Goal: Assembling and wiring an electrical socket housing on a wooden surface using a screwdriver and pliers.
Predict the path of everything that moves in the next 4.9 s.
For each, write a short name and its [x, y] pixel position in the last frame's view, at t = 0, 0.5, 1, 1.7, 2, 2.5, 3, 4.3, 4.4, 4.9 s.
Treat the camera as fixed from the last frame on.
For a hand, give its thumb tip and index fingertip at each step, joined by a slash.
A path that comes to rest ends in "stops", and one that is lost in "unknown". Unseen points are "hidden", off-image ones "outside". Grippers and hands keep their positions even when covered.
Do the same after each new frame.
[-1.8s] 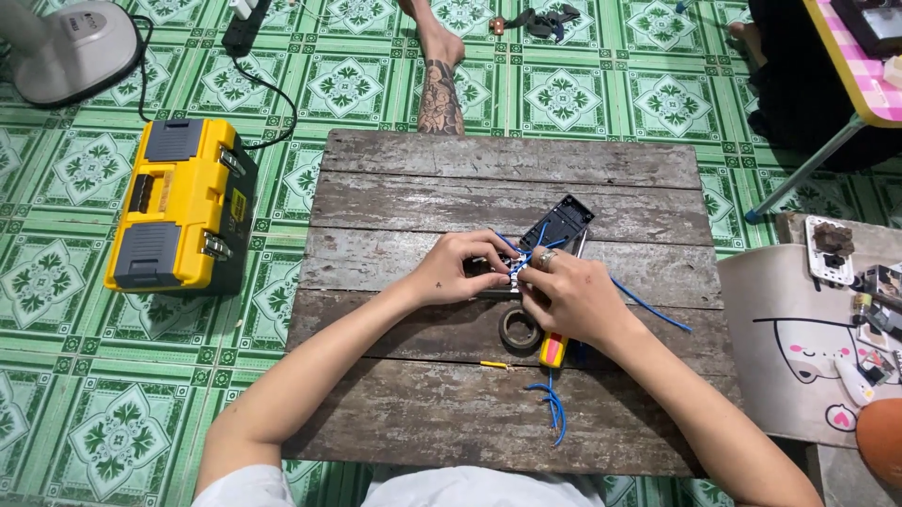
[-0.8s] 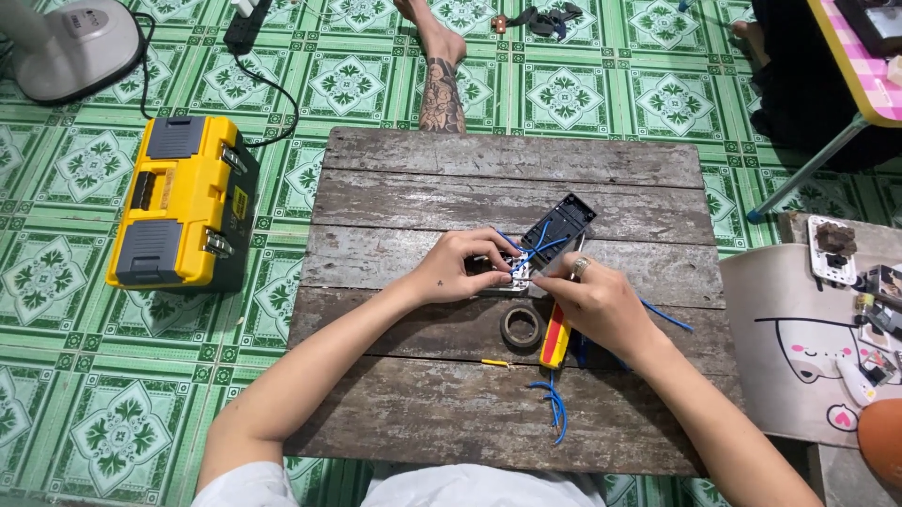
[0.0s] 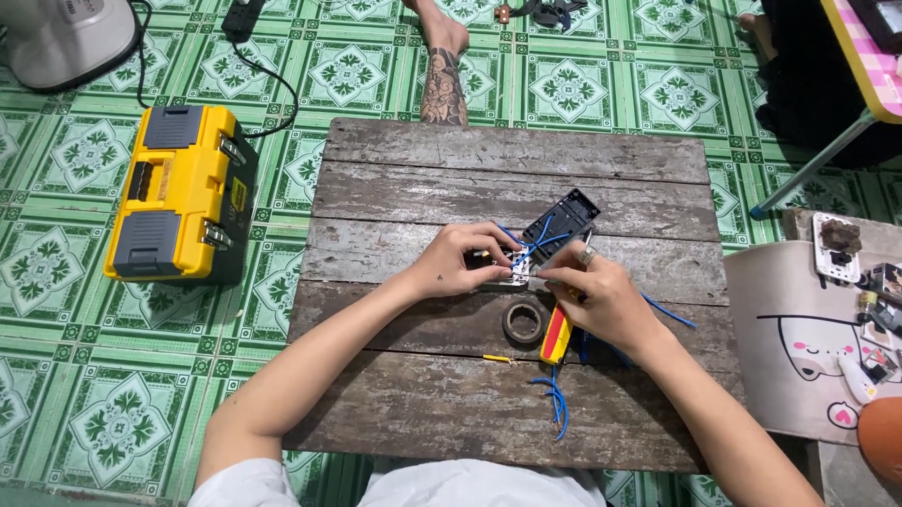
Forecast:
white socket plate with blue wires: [505, 266] [505, 267] [502, 266] [503, 266] [504, 266] [503, 265] [503, 265] [483, 268] [485, 270] [495, 281]
black plastic socket housing: [561, 223] [561, 223] [561, 223] [561, 223] [561, 223] [561, 223] [561, 223] [504, 188] [492, 186] [491, 195]
left hand: [512, 273]/[509, 268] [511, 272]/[510, 266] [512, 271]/[511, 265] [513, 270]/[512, 264] [512, 271]/[512, 265] [514, 271]/[511, 265] [513, 270]/[510, 264] [498, 258]/[489, 228] [497, 252]/[487, 233] [474, 237]/[502, 229]
right hand: [550, 284]/[543, 280] [550, 284]/[543, 281] [553, 285]/[548, 279] [553, 283]/[547, 278] [551, 276]/[547, 276] [548, 277]/[544, 274] [548, 277]/[540, 271] [549, 260]/[551, 269] [547, 260]/[549, 268] [504, 324]/[505, 299]

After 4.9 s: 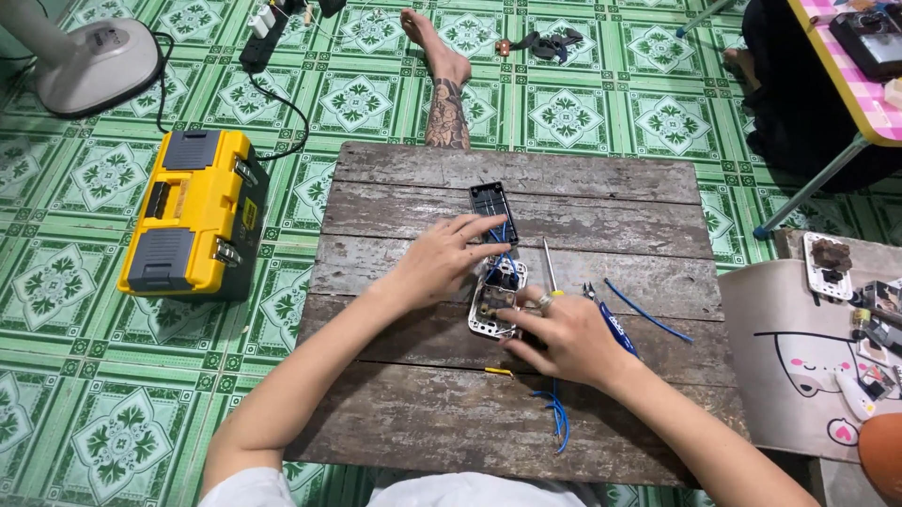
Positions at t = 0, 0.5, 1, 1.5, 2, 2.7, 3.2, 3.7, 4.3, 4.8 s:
white socket plate with blue wires: [496, 297] [481, 281] [503, 277] [510, 271] [510, 272] [516, 270] [519, 272] [516, 272] stops
black plastic socket housing: [493, 214] [429, 214] [424, 261] [424, 265] [401, 281] stops
left hand: [476, 255]/[504, 247] [448, 247]/[468, 209] [464, 292]/[459, 262] [495, 280]/[484, 281] [507, 295]/[495, 293] [510, 292]/[504, 287] [516, 295]/[513, 292] [509, 283]/[508, 274] [488, 255]/[484, 261] [491, 265]/[485, 270]
right hand: [505, 339]/[506, 315] [513, 328]/[498, 308] [536, 302]/[532, 277] [548, 302]/[538, 276] [545, 302]/[538, 276] [536, 301]/[522, 298] [531, 293]/[524, 290] [526, 294]/[526, 266] [531, 298]/[524, 276] [543, 296]/[522, 277]

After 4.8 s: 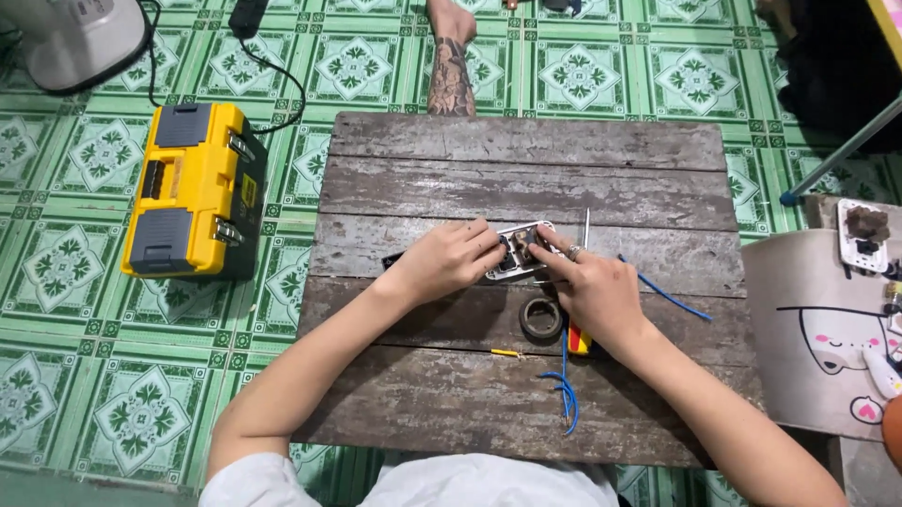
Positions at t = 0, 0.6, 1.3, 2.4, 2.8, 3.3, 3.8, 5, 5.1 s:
white socket plate with blue wires: [519, 249] [518, 248] [499, 233] [483, 225] [483, 224] [484, 223] [483, 231] stops
left hand: [499, 244]/[493, 248] [499, 245]/[498, 251] [490, 252]/[491, 244] [497, 238]/[498, 231] [496, 237]/[495, 230] [496, 237]/[497, 230] [500, 238]/[504, 236] stops
right hand: [555, 273]/[533, 254] [553, 271]/[532, 252] [539, 270]/[538, 249] [546, 266]/[534, 250] [544, 269]/[529, 246] [543, 271]/[531, 250] [537, 272]/[527, 250] stops

